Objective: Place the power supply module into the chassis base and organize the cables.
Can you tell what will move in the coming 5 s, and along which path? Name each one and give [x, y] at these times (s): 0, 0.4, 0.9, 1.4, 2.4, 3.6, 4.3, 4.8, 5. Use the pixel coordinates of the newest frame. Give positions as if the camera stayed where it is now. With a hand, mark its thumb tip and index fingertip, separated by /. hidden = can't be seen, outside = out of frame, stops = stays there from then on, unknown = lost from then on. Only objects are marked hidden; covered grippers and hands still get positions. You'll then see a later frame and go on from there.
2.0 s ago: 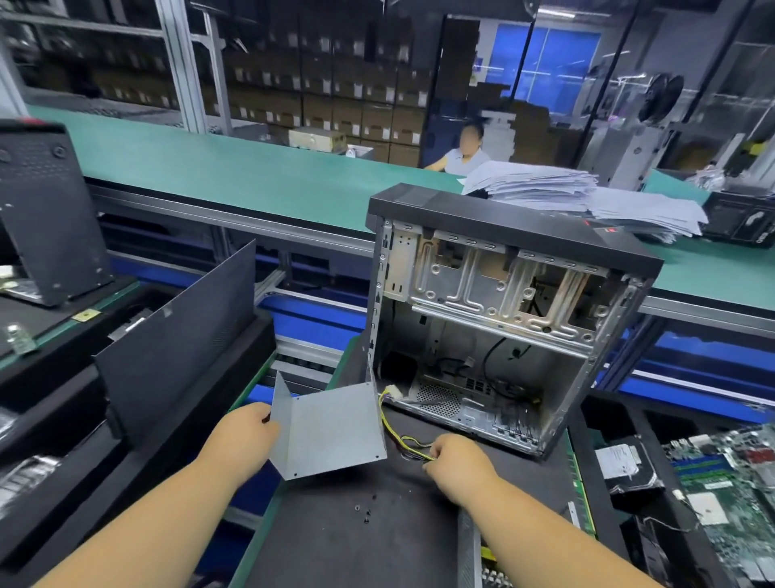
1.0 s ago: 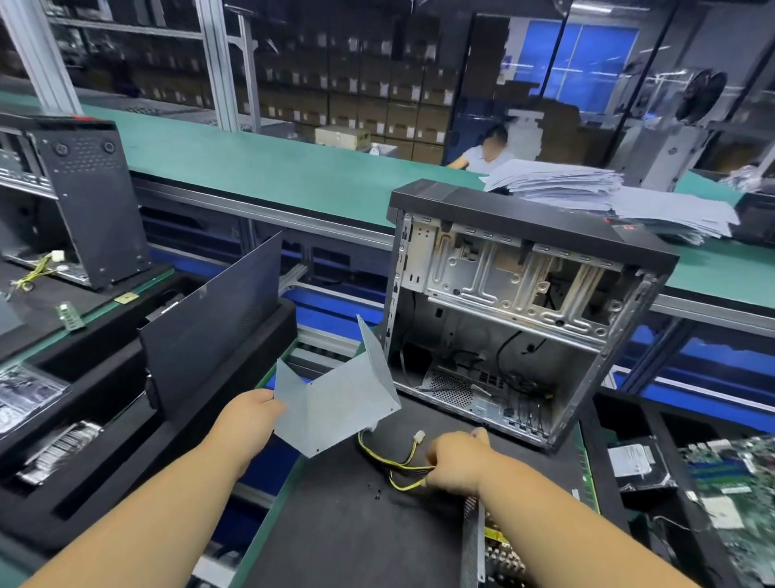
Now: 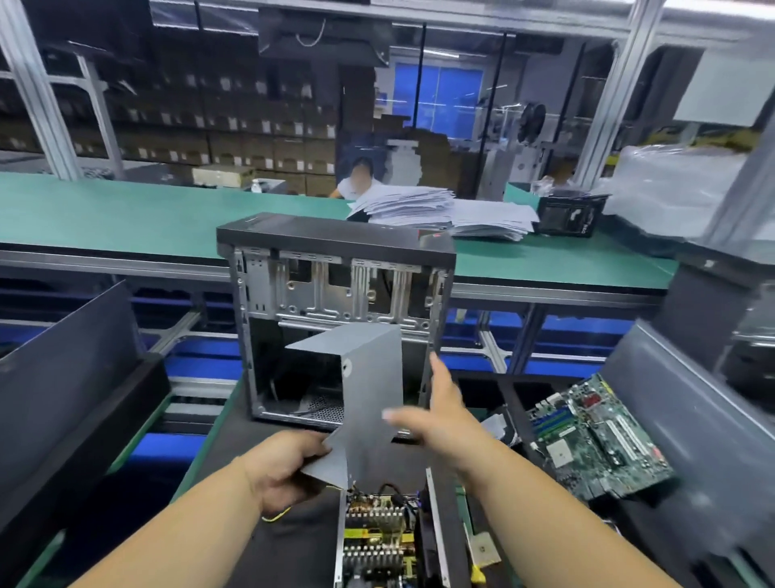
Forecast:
grey metal power supply cover: [367, 400] [393, 434] [395, 408] [388, 494] [371, 518] [373, 522] [376, 521] [375, 531] [376, 535]
power supply unit with yellow cables: [387, 539] [387, 539] [387, 539] [387, 539] [406, 552] [404, 546] [395, 539] [392, 546] [390, 550]
left hand: [328, 453]/[351, 447] [348, 476]/[354, 473] [358, 426]/[370, 468] [350, 492]/[346, 477] [343, 490]/[339, 484] [347, 486]/[346, 485] [355, 485]/[350, 489] [342, 460]/[345, 487] [350, 485]/[350, 488]
right hand: [377, 410]/[428, 352] [397, 490]/[400, 350] [405, 475]/[387, 345] [412, 547]/[349, 427] [394, 575]/[338, 449] [391, 585]/[337, 453] [392, 578]/[343, 453] [392, 585]/[343, 462] outside/[346, 468]

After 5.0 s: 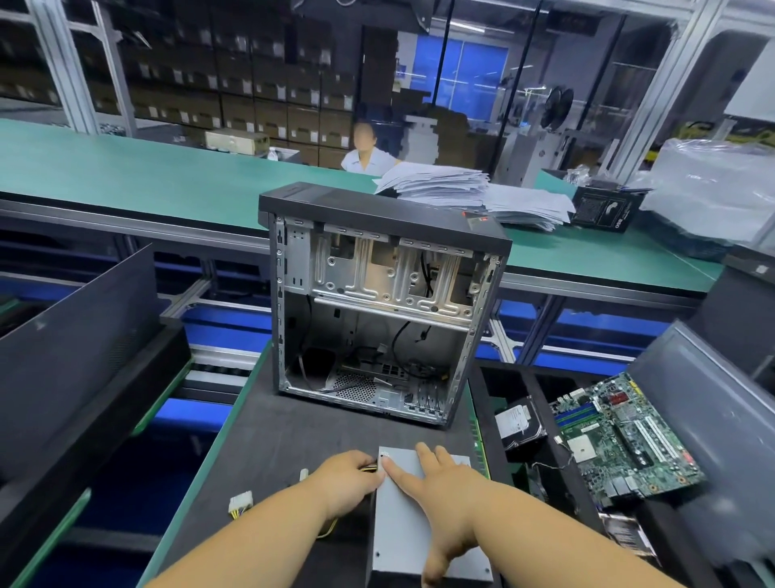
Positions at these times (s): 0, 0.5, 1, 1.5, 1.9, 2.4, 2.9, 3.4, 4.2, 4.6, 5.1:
grey metal power supply cover: [414, 519] [427, 516] [420, 507] [411, 464] [409, 480] [410, 481] [409, 482] [410, 480] [412, 480] [397, 488] [396, 480]
power supply unit with yellow cables: [414, 531] [431, 533] [428, 514] [418, 477] [415, 488] [417, 488] [417, 490] [417, 487] [420, 487] [411, 497] [405, 488]
left hand: [385, 467]/[382, 469] [382, 471]/[379, 475] [381, 461]/[379, 452] [371, 463]/[363, 412] [370, 439]/[371, 417] [366, 439]/[378, 425] [373, 432]/[382, 431] [372, 433]/[383, 426] [384, 498]/[365, 421] [377, 494]/[359, 467] [370, 488]/[359, 456]
right hand: [431, 575]/[383, 450] [450, 456]/[473, 436] [448, 444]/[457, 466] [444, 441]/[448, 435] [442, 436]/[454, 434] [440, 444]/[440, 445] [441, 445]/[445, 438] [439, 446]/[442, 438] [438, 434]/[452, 416] [394, 476]/[390, 411] [403, 500]/[399, 414]

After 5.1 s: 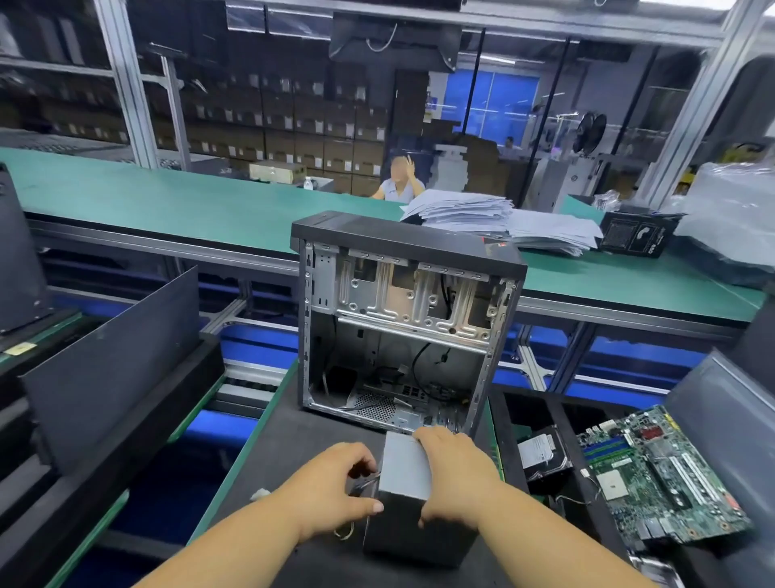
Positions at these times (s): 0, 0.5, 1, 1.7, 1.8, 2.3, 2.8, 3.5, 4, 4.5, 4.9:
grey metal power supply cover: [409, 500] [417, 449] [417, 469] [417, 511] [419, 514] [406, 502] [412, 504] [413, 510] [421, 499] [418, 523] [416, 524]
power supply unit with yellow cables: [414, 503] [421, 442] [418, 461] [419, 496] [421, 499] [407, 494] [412, 494] [418, 497] [416, 509] [416, 539] [416, 540]
left hand: [383, 504]/[374, 472] [351, 448]/[319, 405] [390, 493]/[384, 428] [415, 526]/[422, 434] [415, 531]/[424, 438] [382, 454]/[383, 452] [412, 530]/[410, 435] [419, 525]/[411, 447] [411, 465]/[392, 484] [403, 502]/[392, 516] [389, 496]/[371, 517]
right hand: [416, 520]/[414, 433] [432, 455]/[462, 394] [448, 494]/[450, 429] [452, 457]/[471, 428] [443, 467]/[465, 434] [438, 465]/[453, 439] [425, 525]/[437, 441] [432, 526]/[442, 435] [467, 452]/[476, 404] [464, 519]/[463, 495] [463, 520]/[461, 496]

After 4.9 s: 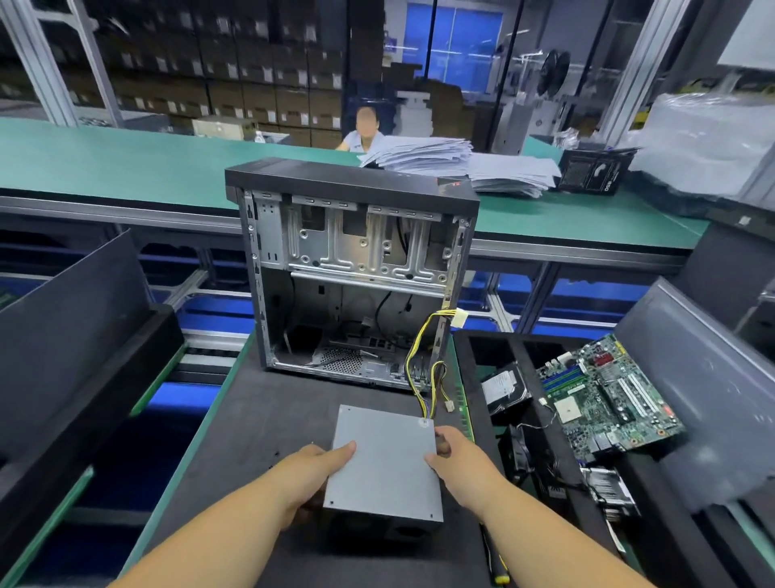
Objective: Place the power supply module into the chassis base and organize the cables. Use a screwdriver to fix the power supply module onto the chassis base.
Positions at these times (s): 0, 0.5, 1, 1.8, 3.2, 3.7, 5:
yellow and black screwdriver: [494, 553] [494, 553] [498, 555] [399, 422] [406, 437] [580, 434] [511, 353]
small black screw: hidden hidden hidden hidden hidden [393, 403] [437, 410]
left hand: [353, 441]/[339, 462] [357, 447]/[336, 476] [350, 433]/[310, 410] [245, 458]/[257, 454] [326, 424]/[333, 413] [386, 409]/[390, 403] [410, 434]/[416, 410]
right hand: [428, 455]/[425, 433] [421, 452]/[422, 436] [491, 516]/[495, 496] [424, 392]/[432, 392] [442, 371]/[437, 380] [486, 364]/[486, 375] [471, 359]/[476, 360]

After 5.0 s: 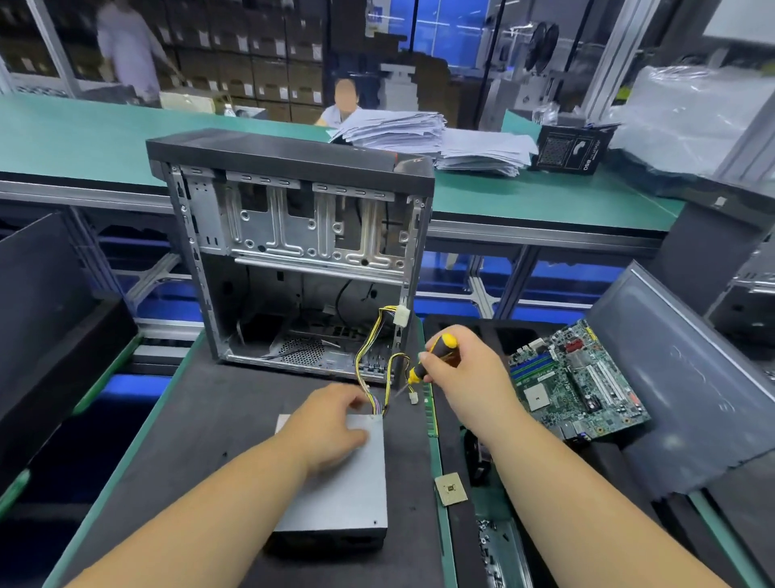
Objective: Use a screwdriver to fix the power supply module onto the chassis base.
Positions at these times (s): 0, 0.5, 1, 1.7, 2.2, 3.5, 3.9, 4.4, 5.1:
yellow and black screwdriver: [421, 367] [393, 370] [378, 370] [377, 379] stops
small black screw: [385, 410] [368, 414] stops
right hand: [424, 354]/[429, 355] [390, 357]/[397, 357] [383, 363]/[375, 350] [368, 342]/[385, 353] [375, 335]/[385, 345] [371, 341]/[383, 349] [373, 339]/[379, 345] stops

